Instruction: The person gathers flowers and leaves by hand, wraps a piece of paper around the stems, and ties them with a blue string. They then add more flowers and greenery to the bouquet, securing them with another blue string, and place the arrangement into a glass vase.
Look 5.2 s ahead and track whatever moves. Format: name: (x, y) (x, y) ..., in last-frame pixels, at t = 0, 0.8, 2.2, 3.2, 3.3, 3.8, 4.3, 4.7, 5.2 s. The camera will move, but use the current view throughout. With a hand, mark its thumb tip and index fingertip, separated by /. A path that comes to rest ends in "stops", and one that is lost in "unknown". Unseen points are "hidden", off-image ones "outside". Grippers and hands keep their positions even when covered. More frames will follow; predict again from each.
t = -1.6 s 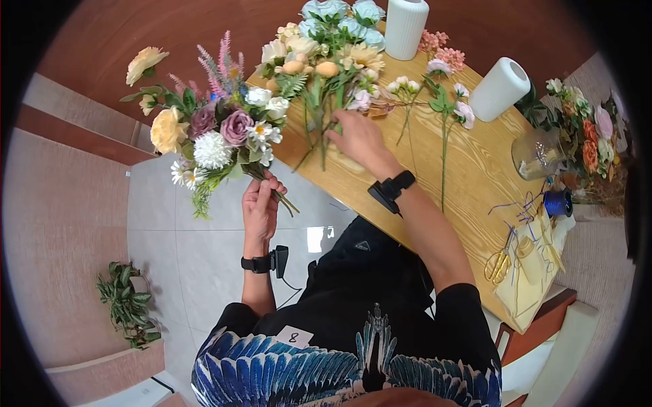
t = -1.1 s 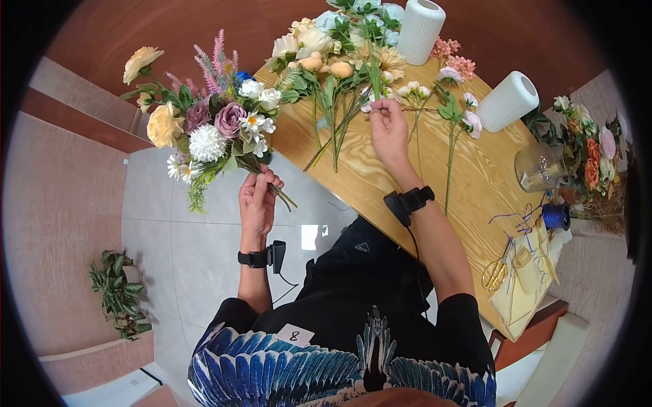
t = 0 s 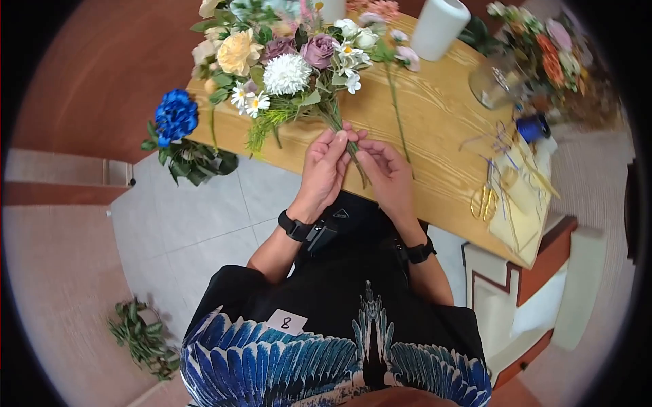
mixed flower bouquet: (295, 76) (422, 108) (395, 103) (395, 107) stops
piece of blue string: (476, 139) (476, 139) (479, 134) (427, 180) (430, 162) (425, 169) (428, 158) (429, 164) (428, 185)
left hand: (342, 133)/(351, 126) (434, 176)/(441, 174) (419, 158)/(425, 155) (425, 155)/(432, 155) stops
right hand: (362, 154)/(361, 144) (434, 191)/(434, 189) (506, 141)/(506, 140) (462, 184)/(461, 178) (459, 175)/(457, 168) (456, 173)/(454, 169) (454, 163)/(452, 157) (454, 166)/(453, 161) (454, 172)/(448, 165)

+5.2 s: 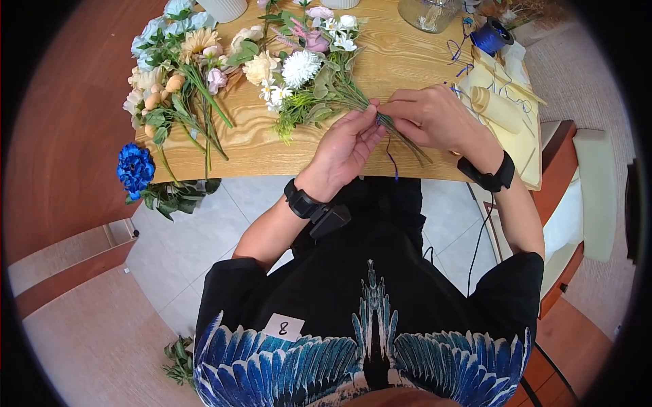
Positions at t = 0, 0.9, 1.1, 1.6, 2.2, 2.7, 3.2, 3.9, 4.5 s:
mixed flower bouquet: (314, 73) (316, 65) (316, 63) (316, 61) (323, 54) (322, 57) (325, 60) (328, 63) (328, 67)
piece of blue string: (387, 137) (388, 100) (391, 95) (394, 89) (395, 102) (401, 96) (412, 94) (408, 108) (395, 110)
left hand: (367, 109)/(376, 106) (375, 92)/(385, 88) (377, 87)/(388, 83) (383, 80)/(391, 80) (387, 76)/(394, 75) (387, 74)/(395, 73) (388, 85)/(398, 84) (386, 94)/(395, 94) (384, 99)/(391, 101)
right hand: (399, 117)/(389, 111) (395, 94)/(384, 90) (394, 95)/(385, 87) (397, 116)/(394, 111) (409, 130)/(404, 122) (412, 124)/(408, 118) (416, 104)/(412, 92) (422, 103)/(415, 97) (409, 106)/(403, 100)

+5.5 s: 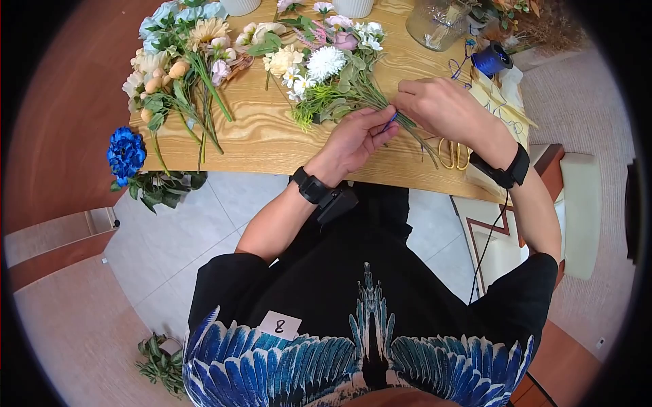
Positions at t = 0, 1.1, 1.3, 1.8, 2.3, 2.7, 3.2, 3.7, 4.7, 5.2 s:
mixed flower bouquet: (337, 71) (325, 69) (321, 61) (326, 62) (322, 67) (323, 67) (330, 53) (330, 48) (324, 71) (324, 70)
piece of blue string: (394, 118) (398, 99) (401, 102) (391, 115) (401, 99) (410, 85) (406, 103) (394, 91) (394, 98) (387, 106)
left hand: (385, 110)/(392, 113) (388, 97)/(394, 101) (385, 83)/(391, 87) (388, 84)/(393, 83) (386, 102)/(389, 102) (383, 104)/(390, 100) (390, 81)/(398, 79) (390, 83)/(395, 81) (377, 103)/(379, 109) (373, 109)/(372, 116)
right hand: (416, 112)/(415, 106) (415, 99)/(411, 102) (412, 123)/(405, 118) (406, 145)/(400, 136) (378, 98)/(373, 110) (417, 47)/(416, 62) (438, 105)/(428, 110) (382, 121)/(382, 121) (406, 66)/(399, 76) (406, 86)/(397, 89)

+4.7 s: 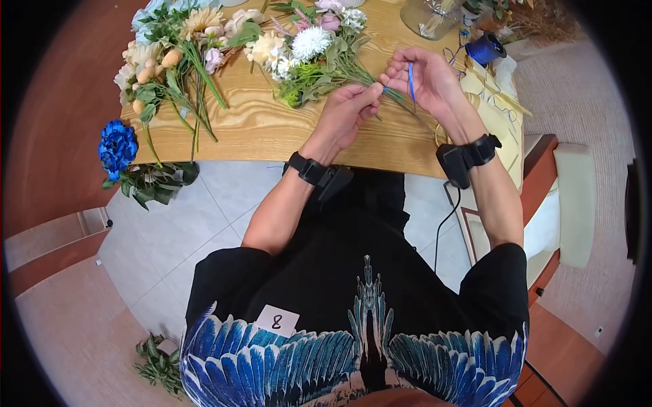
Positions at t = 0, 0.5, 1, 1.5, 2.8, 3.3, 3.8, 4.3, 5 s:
piece of blue string: (392, 81) (385, 90) (365, 101) (362, 107) (356, 100) (357, 100) (353, 101) (354, 102) (356, 107)
left hand: (375, 86)/(377, 93) (370, 93)/(369, 100) (357, 111)/(358, 113) (350, 118)/(356, 117) (346, 105)/(350, 107) (349, 110)/(347, 108) (349, 110)/(345, 105) (347, 108)/(344, 93) (351, 108)/(356, 100)
right hand: (403, 50)/(397, 59) (403, 71)/(394, 74) (391, 78)/(384, 82) (384, 80)/(378, 84) (369, 91)/(358, 89) stops

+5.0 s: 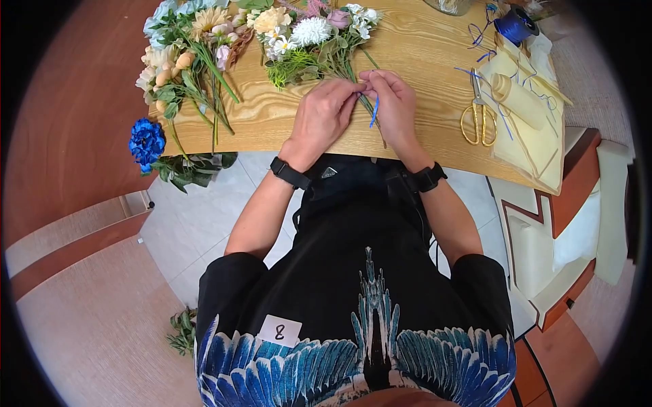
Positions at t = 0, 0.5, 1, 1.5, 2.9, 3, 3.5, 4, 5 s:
left hand: (357, 95)/(361, 87) (353, 99)/(357, 93) (354, 96)/(357, 91) (352, 95)/(352, 90) (355, 94)/(355, 90) (354, 95)/(355, 91) (355, 91)/(355, 86) (355, 91)/(355, 87) (355, 89)/(340, 86)
right hand: (375, 74)/(364, 75) (374, 73)/(364, 73) (369, 78)/(360, 73) (372, 74)/(363, 72) (366, 94)/(368, 90) stops

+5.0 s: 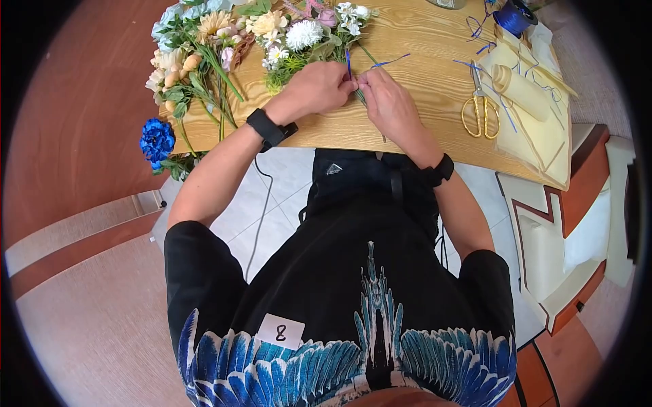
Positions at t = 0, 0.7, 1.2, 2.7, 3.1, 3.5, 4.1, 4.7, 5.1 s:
piece of blue string: (358, 76) (358, 78) (357, 76) (361, 81) (357, 90) (365, 95) (357, 86) stops
left hand: (352, 84)/(339, 82) (355, 84)/(344, 87) (356, 85)/(346, 87) (356, 90)/(343, 94) (344, 99)/(339, 102) (356, 97)/(357, 94) (338, 84)/(351, 85) (341, 90)/(351, 94) (342, 91)/(350, 95)
right hand: (365, 86)/(367, 84) (362, 90)/(368, 89) (361, 85)/(372, 89) (392, 63)/(380, 61) (390, 59)/(386, 61) (382, 58)/(374, 60) (378, 52)/(370, 56) stops

